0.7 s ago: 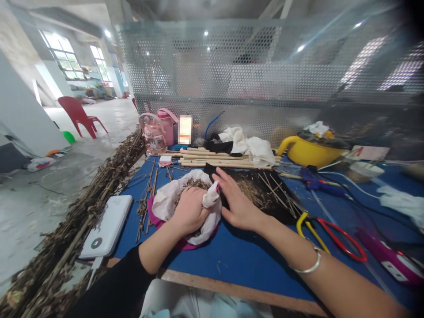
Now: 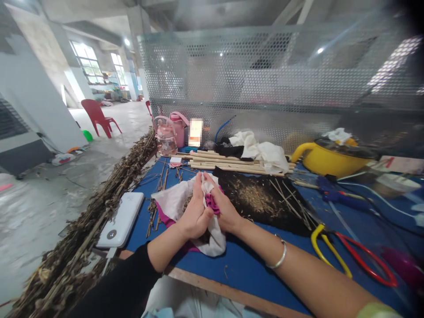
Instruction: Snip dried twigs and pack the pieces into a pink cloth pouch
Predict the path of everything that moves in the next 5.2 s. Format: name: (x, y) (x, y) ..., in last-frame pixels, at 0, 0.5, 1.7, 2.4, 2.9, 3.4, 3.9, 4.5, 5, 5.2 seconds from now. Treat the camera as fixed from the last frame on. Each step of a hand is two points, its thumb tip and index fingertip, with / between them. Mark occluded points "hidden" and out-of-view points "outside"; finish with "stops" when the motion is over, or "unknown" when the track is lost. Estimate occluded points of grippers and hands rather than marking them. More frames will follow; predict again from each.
pink cloth pouch with white lining and twig filling: (192, 215) (199, 215) (197, 220) (207, 223) (207, 219) (199, 211) (202, 210) (199, 212) (207, 204) (208, 202)
left hand: (212, 209)/(206, 177) (177, 190)/(179, 179) (167, 188)/(166, 193) (204, 186)/(204, 190) (203, 194)/(206, 201) (174, 241)/(173, 216) (183, 233)/(190, 217) (189, 232)/(172, 209) (196, 215)/(206, 210) (200, 212)/(208, 203)
right hand: (204, 207)/(202, 192) (203, 208)/(209, 206) (208, 212)/(208, 213) (209, 209)/(207, 195) (206, 201)/(210, 197) (204, 191)/(208, 185) (204, 191)/(207, 184) (205, 191)/(208, 184) (208, 189)/(212, 184) (211, 187)/(214, 184)

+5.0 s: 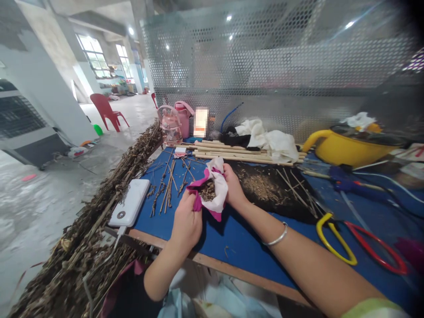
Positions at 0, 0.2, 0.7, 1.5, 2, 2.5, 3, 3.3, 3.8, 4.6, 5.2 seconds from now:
pink cloth pouch with white lining and twig filling: (209, 190) (210, 189) (205, 192) (205, 190) (207, 194) (210, 195) (228, 216) (226, 219) (232, 220) (235, 222) (226, 216)
left hand: (198, 200)/(207, 196) (201, 196)/(209, 188) (209, 210)/(197, 185) (206, 191)/(204, 182) (198, 187)/(202, 189) (207, 192)/(204, 185) (209, 213)/(211, 202) (206, 214)/(207, 204) (209, 214)/(210, 208) (208, 209)/(208, 217) (204, 215)/(207, 208)
right hand: (211, 177)/(214, 172) (213, 175)/(217, 172) (207, 179)/(211, 177) (207, 186)/(212, 179) (208, 186)/(210, 181) (205, 193)/(207, 180) (252, 205)/(246, 198) (255, 200)/(247, 199) (251, 200)/(243, 195) (254, 245)/(234, 221) (264, 211)/(259, 179)

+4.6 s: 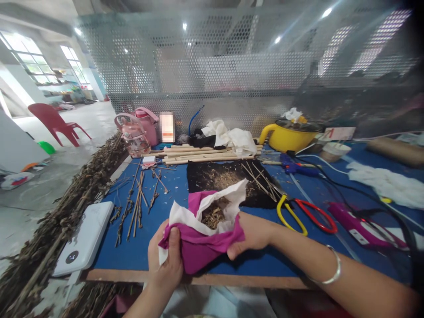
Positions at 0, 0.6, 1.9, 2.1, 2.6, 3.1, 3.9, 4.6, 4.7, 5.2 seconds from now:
pink cloth pouch with white lining and twig filling: (205, 230) (195, 226) (193, 232) (194, 231) (197, 234) (194, 230) (191, 229) (191, 243) (189, 242) (192, 232)
left hand: (175, 224)/(179, 230) (173, 230)/(177, 221) (173, 227)/(177, 219) (174, 229)/(179, 219) (175, 231)/(181, 219) (169, 226)/(172, 225) (166, 223)/(169, 235) (174, 230)/(180, 229) (180, 234)/(183, 222) (180, 230)/(180, 240)
right hand: (224, 250)/(205, 228) (227, 214)/(223, 180) (211, 213)/(214, 208) (211, 208)/(223, 204) (197, 201)/(203, 207) (227, 190)/(228, 197) (239, 219)/(227, 197) (207, 235)/(211, 243) (203, 233)/(204, 240) (219, 219)/(230, 227)

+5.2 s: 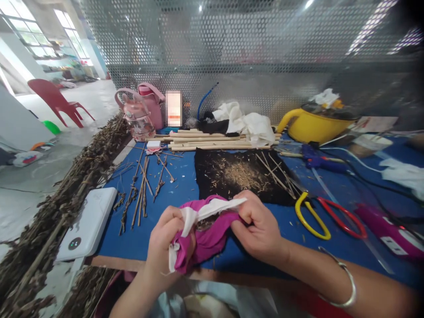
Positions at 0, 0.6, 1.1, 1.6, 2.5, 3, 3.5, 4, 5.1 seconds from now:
pink cloth pouch with white lining and twig filling: (204, 231) (205, 233) (204, 247) (194, 242) (221, 243) (236, 228) (232, 214) (202, 177) (229, 198)
left hand: (190, 228)/(189, 239) (208, 221)/(207, 183) (221, 230)/(217, 217) (197, 227)/(190, 234) (226, 240)/(212, 234) (233, 202)/(234, 198) (236, 184)/(234, 195) (195, 154)/(206, 159) (229, 181)/(227, 174)
right hand: (235, 218)/(250, 230) (206, 216)/(214, 223) (200, 215)/(204, 214) (200, 282)/(205, 185) (234, 207)/(232, 218) (243, 254)/(228, 183) (223, 230)/(219, 208) (218, 199)/(215, 176) (226, 233)/(221, 191)

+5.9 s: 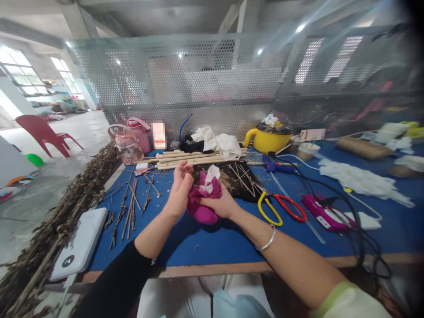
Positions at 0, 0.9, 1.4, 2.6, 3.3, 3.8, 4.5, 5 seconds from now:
pink cloth pouch with white lining and twig filling: (205, 200) (207, 217) (201, 193) (203, 200) (169, 194) (174, 198) stops
left hand: (193, 177)/(190, 161) (217, 230)/(216, 218) (204, 199)/(206, 187) (207, 204)/(209, 199) (167, 192)/(168, 194) (174, 196)/(174, 196) stops
right hand: (197, 200)/(196, 193) (197, 210)/(199, 207) (213, 187)/(218, 176) (202, 189)/(201, 188) (223, 162)/(222, 164) (229, 162)/(231, 163) (198, 161)/(196, 158) (199, 165)/(198, 166)

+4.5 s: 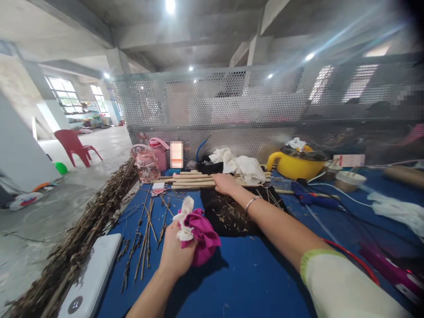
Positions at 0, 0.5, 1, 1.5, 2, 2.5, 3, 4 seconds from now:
pink cloth pouch with white lining and twig filling: (197, 235) (197, 235) (202, 239) (245, 310) (245, 279) (248, 271) (234, 256) (237, 260)
left hand: (196, 231)/(197, 235) (197, 230)/(196, 233) (202, 226)/(204, 225) unknown
right hand: (218, 186)/(215, 182) (219, 190)/(217, 190) (210, 222)/(208, 215) (231, 308)/(218, 268) outside/(216, 281) (243, 255)/(226, 255) (228, 306)/(213, 250) (225, 247)/(217, 235)

